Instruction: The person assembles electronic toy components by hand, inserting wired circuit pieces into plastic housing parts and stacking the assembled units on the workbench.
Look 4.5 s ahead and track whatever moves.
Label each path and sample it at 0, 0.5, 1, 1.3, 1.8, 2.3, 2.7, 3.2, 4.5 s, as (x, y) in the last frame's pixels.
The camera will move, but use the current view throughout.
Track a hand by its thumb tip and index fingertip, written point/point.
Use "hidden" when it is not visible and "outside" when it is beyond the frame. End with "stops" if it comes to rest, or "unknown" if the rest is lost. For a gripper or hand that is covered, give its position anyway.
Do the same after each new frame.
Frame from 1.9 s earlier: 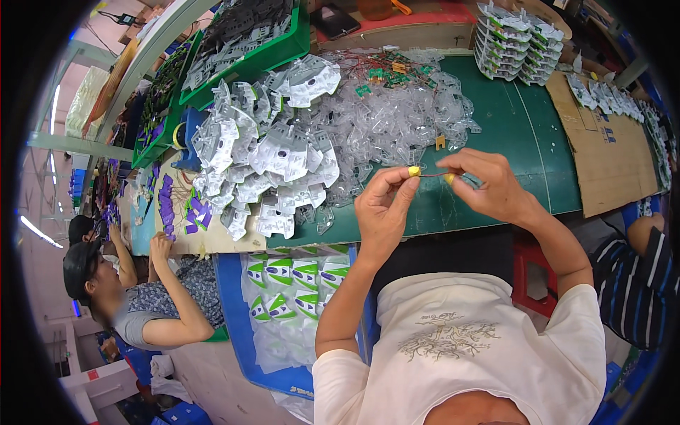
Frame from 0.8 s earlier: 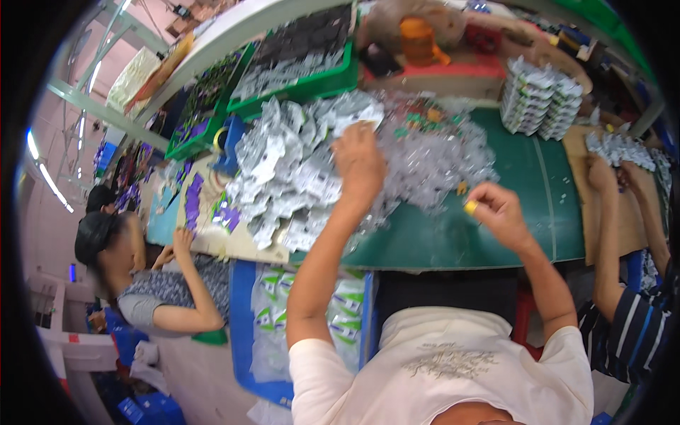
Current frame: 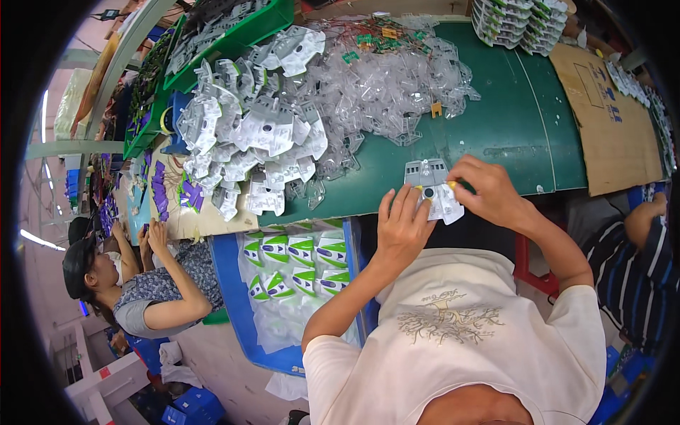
white and grey plastic housing: (431, 189) (427, 200) (435, 199) (435, 200) (438, 200) (443, 199) (445, 199) (446, 200) (500, 140)
clear plastic piece: hidden (408, 139) (399, 179) (396, 179) (428, 180) (436, 179) (436, 179) (442, 180) hidden
left hand: (430, 219)/(427, 202) (413, 155)/(405, 142) (388, 194)/(396, 175) (390, 201)/(394, 184) (423, 202)/(427, 189) (425, 200)/(428, 176) (428, 202)/(442, 168) (425, 200)/(436, 166) (407, 190)/(408, 177)
right hand: (456, 187)/(456, 180) (450, 201)/(444, 195) (458, 200)/(444, 192) (457, 198)/(446, 191) (452, 193)/(446, 187) (457, 217)/(456, 194) (472, 211)/(460, 205) (479, 208)/(478, 197) (433, 69)/(434, 74)

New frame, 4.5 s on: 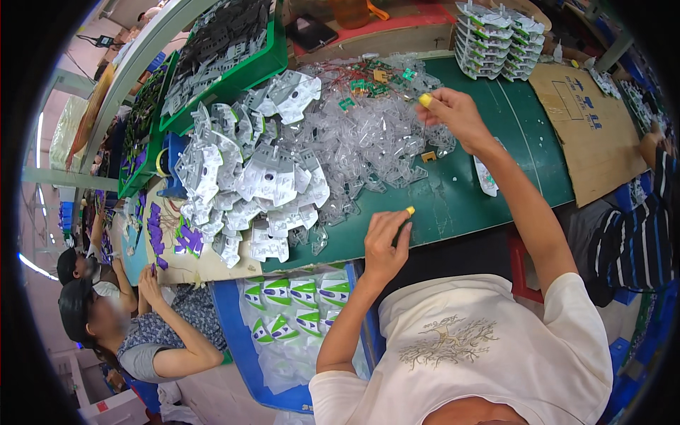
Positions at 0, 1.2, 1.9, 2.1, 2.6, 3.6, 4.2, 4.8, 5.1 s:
white and grey plastic housing: (270, 176) (270, 176) (268, 175) (299, 184) (424, 228) (431, 233) stops
green circuit board with wires: (410, 93) (428, 216) (425, 213) (448, 202) hidden hidden hidden hidden hidden
clear plastic piece: hidden hidden hidden hidden hidden (415, 216) (424, 213) (432, 209) (429, 209)
left hand: (406, 224)/(406, 212) (418, 219)/(410, 205) (264, 199)/(272, 183) (305, 214)/(310, 206) (423, 256)/(422, 243) (412, 236)/(414, 226) (422, 234)/(424, 222) (424, 229)/(427, 196) (421, 232)/(438, 201)
right hand: (422, 105)/(423, 108) (434, 217)/(427, 213) (427, 213)/(427, 211) (449, 207)/(448, 204) (438, 228)/(437, 222) (447, 230)/(435, 223) (446, 226)/(446, 216) (447, 243)/(448, 224) (468, 227)/(456, 222)

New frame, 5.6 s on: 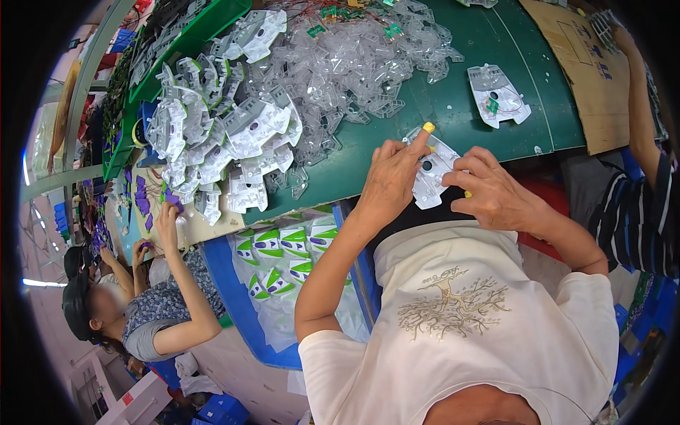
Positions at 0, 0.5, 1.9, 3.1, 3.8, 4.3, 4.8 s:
white and grey plastic housing: (430, 170) (430, 168) (493, 102) (498, 90) stops
green circuit board with wires: hidden hidden hidden outside outside (417, 125) (410, 140)
left hand: (417, 167)/(426, 128) (416, 167)/(426, 129) (400, 156)/(401, 133) (418, 169)/(420, 155) (408, 163)/(407, 149) (381, 131)/(378, 114) (398, 145)/(381, 125)
right hand: (467, 201)/(458, 199) (478, 193)/(476, 190) (530, 119)/(531, 110) outside outside (424, 127)/(411, 108) (412, 143)/(410, 135)

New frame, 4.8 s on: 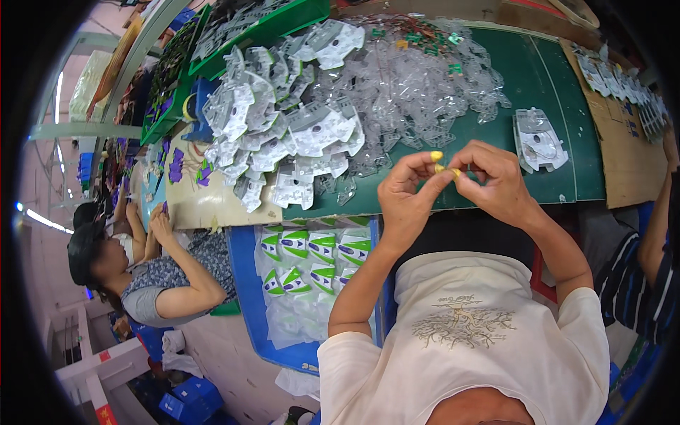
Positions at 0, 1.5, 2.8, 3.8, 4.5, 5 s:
white and grey plastic housing: (319, 127) (432, 199) (435, 205) (440, 203) (450, 205) (555, 164)
green circuit board with wires: (457, 172) hidden hidden (471, 230) (455, 226) (554, 191)
clear plastic piece: hidden (414, 207) (427, 183) (433, 179) (446, 182) hidden
left hand: (446, 174)/(435, 154) (416, 221)/(410, 210) (415, 206)/(426, 193) (429, 203)/(440, 170) (431, 199)/(435, 164) (443, 197)/(447, 173)
right hand: (458, 175)/(458, 168) (452, 199)/(447, 192) (454, 202)/(446, 193) (469, 203)/(460, 196) (478, 207)/(479, 194) (574, 185)/(577, 178)

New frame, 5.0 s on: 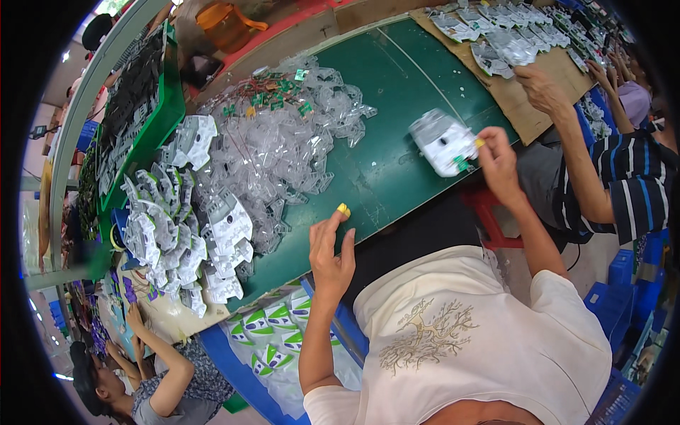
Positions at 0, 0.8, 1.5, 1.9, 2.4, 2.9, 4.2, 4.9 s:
white and grey plastic housing: (443, 142) (511, 101) (542, 85) hidden hidden hidden hidden hidden
white and grey plastic housing: (228, 221) (228, 221) (228, 221) (228, 221) (228, 221) (228, 221) (345, 229) (353, 235)
green circuit board with wires: hidden hidden (306, 44) (353, 172) (399, 221) (364, 217) hidden hidden
left hand: (349, 233)/(340, 211) (349, 233)/(342, 214) (350, 232)/(344, 218) (337, 230)/(330, 221) (356, 219)/(348, 207) (360, 221)/(344, 207) (371, 248)/(358, 239) (313, 239)/(318, 222)
right hand: (479, 146)/(478, 137) (507, 98)/(507, 85) (300, 26)/(298, 25) (339, 117)/(341, 134) (376, 188)/(377, 207) (370, 216)/(363, 213) (365, 219)/(359, 214) (380, 223)/(364, 218)

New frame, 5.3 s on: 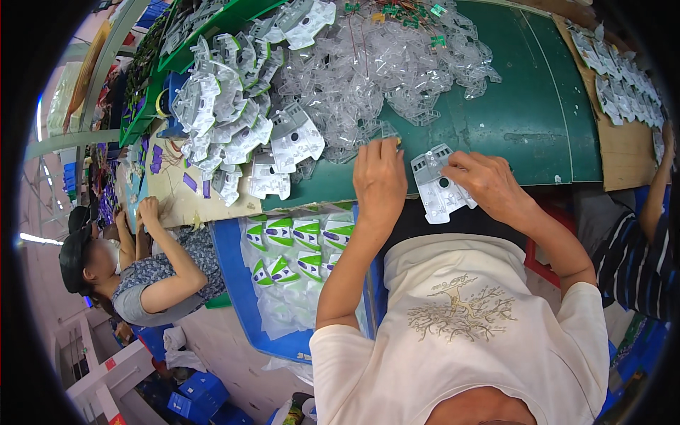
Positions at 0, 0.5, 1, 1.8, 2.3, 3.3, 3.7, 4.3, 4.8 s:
white and grey plastic housing: (442, 184) (445, 184) (448, 184) (448, 186) (452, 185) (577, 124) stops
green circuit board with wires: hidden hidden hidden hidden hidden (379, 70) (383, 83) (408, 120) (422, 126)
clear plastic piece: (385, 134) (432, 160) (436, 156) (442, 157) (448, 158) hidden hidden hidden hidden
left hand: (402, 153)/(395, 146) (426, 186)/(434, 170) (434, 179)/(436, 168) (431, 179)/(447, 142) (429, 175)/(440, 142) (381, 125)/(375, 105) (361, 123)/(358, 108) (400, 126)/(387, 108) (411, 125)/(409, 112)
right hand: (465, 181)/(451, 170) (461, 177)/(454, 171) (463, 178)/(460, 166) (469, 200)/(460, 192) (487, 184)/(487, 172) (397, 67)/(384, 62) (399, 81)/(392, 73) (422, 126)/(417, 116) (429, 130)/(425, 124)

